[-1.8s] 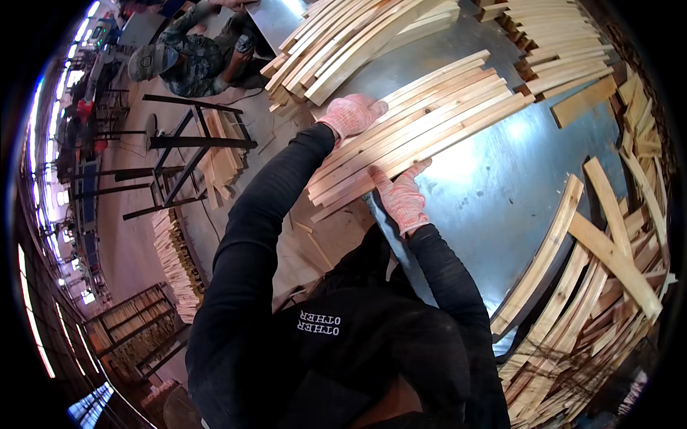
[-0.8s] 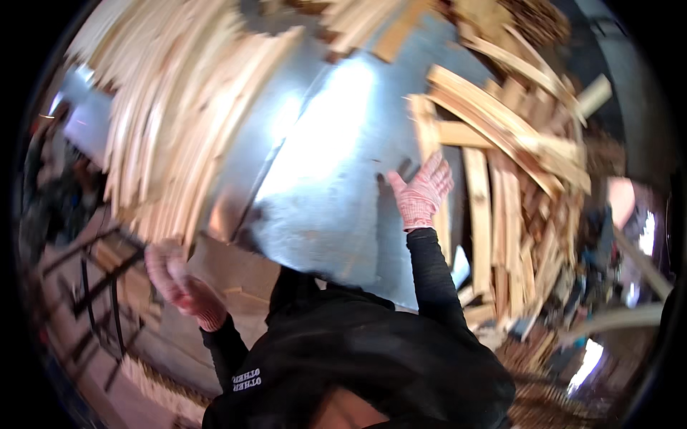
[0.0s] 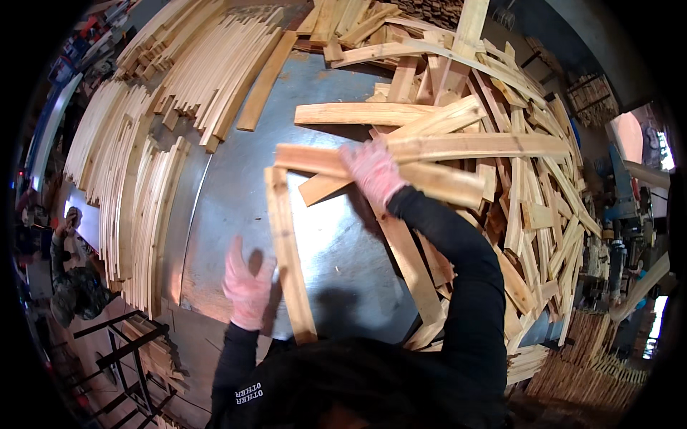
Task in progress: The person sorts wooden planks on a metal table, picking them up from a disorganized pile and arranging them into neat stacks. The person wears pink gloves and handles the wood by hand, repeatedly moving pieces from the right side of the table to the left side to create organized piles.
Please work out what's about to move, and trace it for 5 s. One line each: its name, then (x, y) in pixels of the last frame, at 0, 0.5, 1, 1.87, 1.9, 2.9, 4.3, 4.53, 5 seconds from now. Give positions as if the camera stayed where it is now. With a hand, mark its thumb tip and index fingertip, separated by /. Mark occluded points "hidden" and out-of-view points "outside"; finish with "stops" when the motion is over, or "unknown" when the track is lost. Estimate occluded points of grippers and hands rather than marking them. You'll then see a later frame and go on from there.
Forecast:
pale wooden plank: (288, 252) (288, 252) (288, 252) (288, 252) (288, 252) (288, 252) (288, 252) (288, 252) (288, 270)
knotty wooden plank: (381, 172) (308, 278) (279, 238) (257, 259) (258, 261) (250, 269) (265, 258) (258, 265) (197, 247)
tan wooden plank: (472, 146) (461, 168) (445, 170) (247, 268) (247, 269) (254, 267) (272, 260) (264, 266) (204, 250)
pale curved plank: (408, 136) (408, 136) (408, 136) (328, 197) (314, 209) (268, 275) (281, 259) (270, 266) (211, 249)
knotty pale plank: (408, 252) (408, 252) (408, 252) (408, 252) (408, 252) (401, 245) (308, 273) (296, 276) (224, 266)
light wooden plank: hidden hidden hidden hidden hidden (434, 233) (412, 196) (344, 222) (297, 256)
left hand: (276, 261)/(243, 238) (297, 296)/(298, 285) (276, 257)/(271, 246) (263, 281)/(260, 267) (262, 281)/(260, 267) (272, 278)/(267, 266) (308, 274)/(295, 267) (302, 280)/(285, 271) (227, 275)/(197, 261)
right hand: (357, 165)/(350, 152) (437, 163)/(481, 151) (410, 191)/(434, 185) (322, 207)/(329, 198) (307, 227)/(316, 211) (385, 235)/(395, 214) (426, 241)/(446, 207) (361, 282)/(385, 246) (285, 295)/(305, 264)

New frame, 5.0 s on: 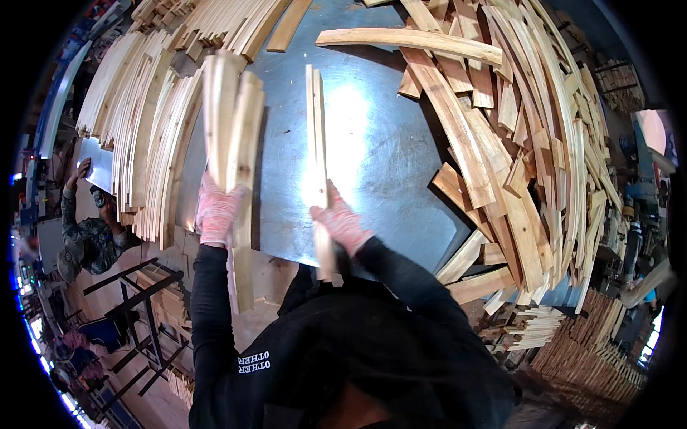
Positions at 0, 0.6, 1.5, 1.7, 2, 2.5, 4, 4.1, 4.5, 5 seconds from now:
pale wooden plank: (315, 172) (276, 175) hidden hidden hidden hidden hidden hidden hidden hidden
knotty wooden plank: (215, 161) (253, 174) hidden hidden hidden hidden hidden hidden hidden hidden
tan wooden plank: (222, 161) (260, 173) hidden hidden hidden hidden hidden hidden hidden hidden
pale curved plank: (230, 161) (266, 173) hidden hidden hidden hidden hidden hidden hidden hidden
knotty pale plank: (244, 177) (267, 175) hidden hidden hidden hidden hidden hidden hidden hidden
light wooden plank: (322, 172) (285, 174) hidden hidden hidden hidden hidden hidden hidden hidden
golden wooden plank: (451, 123) (437, 112) (300, 164) (295, 182) (335, 180) (305, 173) (291, 166) (291, 166) (309, 152) (223, 144)
left hand: (246, 189)/(214, 178) (285, 211)/(244, 186) (273, 199)/(234, 183) (268, 200)/(237, 178) (287, 212)/(246, 181) (270, 213)/(233, 177) (198, 205)/(189, 199) (205, 219)/(180, 208) (265, 194)/(248, 160) (295, 209)/(287, 203)
right hand: (307, 212)/(329, 182) (447, 155)/(463, 129) (305, 188)/(324, 166) (288, 181)/(314, 155) (345, 176)/(348, 171) (287, 178)/(306, 168) (216, 186)/(222, 166) (248, 175)/(275, 136) (331, 188)/(339, 152) (415, 48)/(420, 18)

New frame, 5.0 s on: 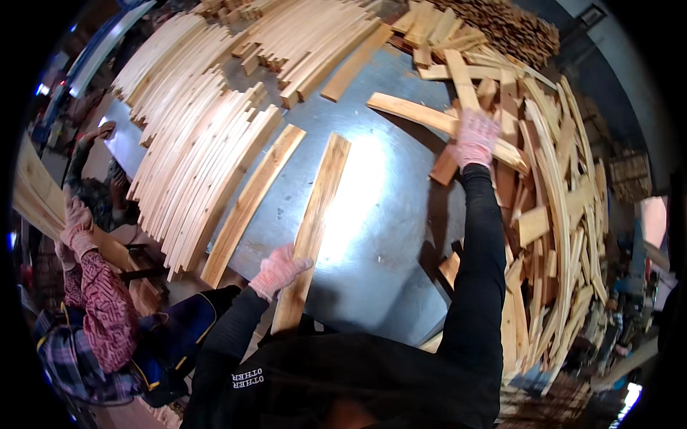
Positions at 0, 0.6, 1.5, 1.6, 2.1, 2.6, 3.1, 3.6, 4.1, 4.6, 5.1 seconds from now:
golden wooden plank: (249, 202) (249, 202) (249, 202) (249, 202) (249, 202) (244, 175) (236, 193) (236, 193) (236, 193) (236, 193) hidden
arched wooden plank: (451, 124) (377, 193) (448, 85) (454, 52) hidden hidden hidden hidden hidden hidden hidden
streaked wooden plank: (315, 227) (293, 201) (242, 170) (210, 161) (173, 175) (173, 175) (173, 175) hidden hidden hidden hidden
yellowish wooden plank: hidden hidden hidden hidden (444, 123) (384, 187) (361, 201) (373, 228) (379, 218) (354, 211) (345, 204)
tan wooden plank: hidden hidden hidden hidden hidden (396, 185) (390, 224) (365, 208) (358, 232) (348, 208) (340, 199)
long pale plank: hidden hidden hidden hidden hidden (485, 220) (485, 220) (466, 235) (375, 228) (362, 217) (350, 212)
reddish wooden plank: hidden hidden hidden hidden hidden hidden (482, 250) (482, 250) (475, 231) (452, 236) (437, 277)
left hand: (310, 262)/(302, 252) (291, 236)/(287, 227) (234, 236)/(227, 225) (203, 220)/(193, 210) (206, 189)/(192, 171) (220, 203)/(219, 182) (348, 243)/(344, 238) (349, 264)/(338, 257) (354, 274)/(341, 259) (314, 270)/(298, 244) (294, 270)/(278, 232)
right hand: (457, 137)/(471, 110) (424, 169)/(418, 150) (446, 101)/(459, 100) (461, 93)/(483, 94) (423, 159)/(460, 152) (369, 252)/(369, 236) (365, 260)/(373, 256) (421, 260)/(459, 247) (475, 276)/(498, 258) (443, 304)/(453, 296) (379, 374)/(396, 365)

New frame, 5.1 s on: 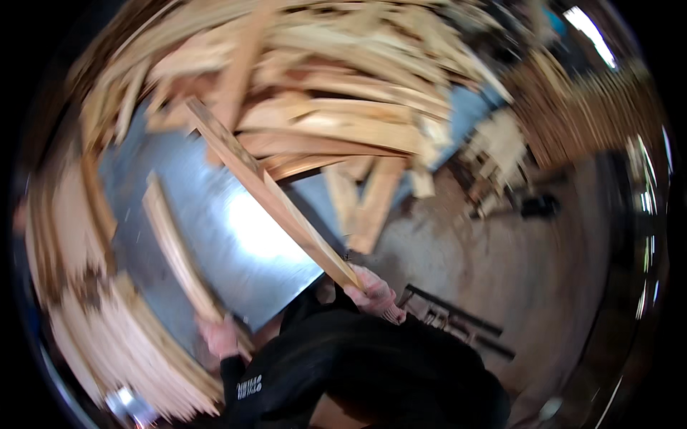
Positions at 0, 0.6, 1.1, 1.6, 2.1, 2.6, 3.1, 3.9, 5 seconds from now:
yellowish wooden plank: (180, 257) hidden hidden (202, 280) (181, 274) (199, 272) hidden hidden hidden
tan wooden plank: (174, 261) hidden hidden (196, 285) (177, 278) (195, 278) hidden hidden hidden
long pale plank: (187, 255) hidden hidden (209, 275) (188, 268) (205, 265) hidden hidden hidden
reddish wooden plank: (268, 193) (514, 183) (500, 173) hidden hidden hidden hidden hidden hidden
long tan plank: hidden hidden hidden hidden (242, 84) (206, 260) (202, 271) (167, 301) (154, 297)
brown wooden plank: hidden hidden hidden hidden hidden hidden (296, 165) (266, 195) (157, 258)
left hand: (229, 315)/(197, 315) (321, 198)/(296, 195) (352, 169)/(325, 168) (273, 186)/(277, 192) (221, 286)/(189, 292) (228, 269)/(208, 281) (219, 280)/(219, 268) (205, 328)/(182, 325) (200, 326)/(172, 329)
right hand: (350, 286)/(351, 264) (502, 198)/(502, 199) (496, 177)/(496, 175) (491, 116)/(490, 98) (237, 101)/(224, 92) (220, 256)/(215, 257) (327, 161)/(293, 138) (245, 207)/(217, 194) (154, 228)/(157, 216)

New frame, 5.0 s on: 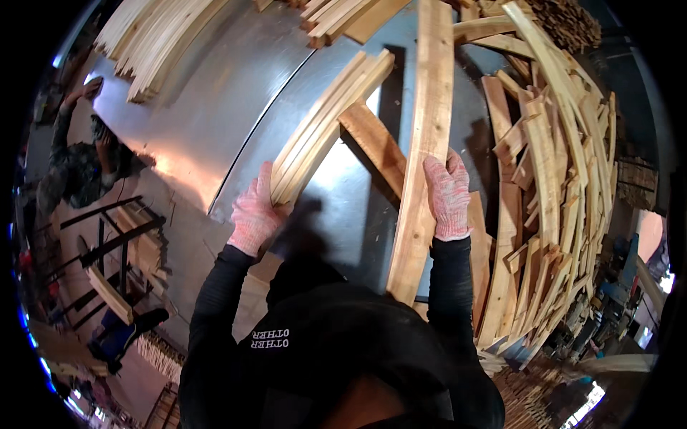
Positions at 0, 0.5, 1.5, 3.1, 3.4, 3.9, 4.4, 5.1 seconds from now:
long tan plank: (317, 145) (290, 162) (285, 169) (168, 72) hidden hidden hidden hidden
long curved plank: (426, 150) (310, 154) (293, 172) (186, 74) (173, 104) (162, 81) (154, 63) (154, 63)
brown wooden plank: (378, 148) (378, 148) (314, 184) (189, 67) (208, 100) (491, 47) (495, 86) (377, 165)
left hand: (285, 203)/(264, 163) (275, 222)/(240, 180) (283, 232)/(262, 189) (162, 120)/(156, 106) (159, 149)/(162, 138) (142, 104)/(138, 101) (276, 131)/(272, 99) (347, 204)/(357, 190)
right hand: (429, 157)/(431, 144) (297, 180)/(314, 166) (350, 211)/(358, 200) (167, 110)/(190, 89) (195, 117)/(216, 112) (222, 96)/(238, 73) (484, 72)/(486, 58) (479, 71)/(501, 36)

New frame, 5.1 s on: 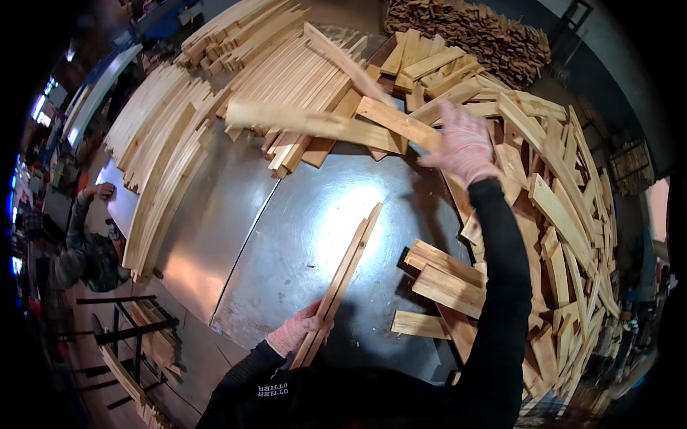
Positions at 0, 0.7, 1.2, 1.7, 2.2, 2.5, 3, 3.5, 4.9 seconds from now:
brown wooden plank: (338, 284) (330, 226) (316, 238) (325, 238) (315, 243) (299, 249) hidden hidden hidden
wide curved plank: hidden (299, 234) (275, 273) (273, 271) (274, 263) (248, 226) (299, 268) (322, 236) (313, 239)
pale arched plank: (317, 123) (301, 132) (321, 143) (425, 142) (395, 190) (381, 275) (390, 258) stops
slim wooden plank: (346, 64) (346, 64) (346, 64) (346, 64) (354, 89) (315, 174) (320, 233) (329, 237) (315, 242)
broad pale plank: hidden (487, 194) (487, 194) (487, 194) (392, 241) (406, 306) (402, 285) stops
red-streaked plank: hidden hidden hidden hidden hidden hidden (475, 203) (356, 220) (328, 233)
left hand: (315, 321)/(334, 304) (314, 251)/(319, 247) (292, 294)/(292, 288) (288, 295)/(287, 288) (274, 280)/(276, 274) (248, 246)/(251, 225) (303, 276)/(306, 262) (320, 253)/(326, 235) (325, 249)/(313, 229)
right hand: (423, 168)/(436, 120) (330, 281)/(332, 250) (370, 165)/(375, 137) (403, 90)/(433, 77) (375, 155)/(383, 145) (350, 258)/(360, 246) (444, 278)/(463, 253) (355, 248)/(364, 232) (376, 253)/(376, 228)

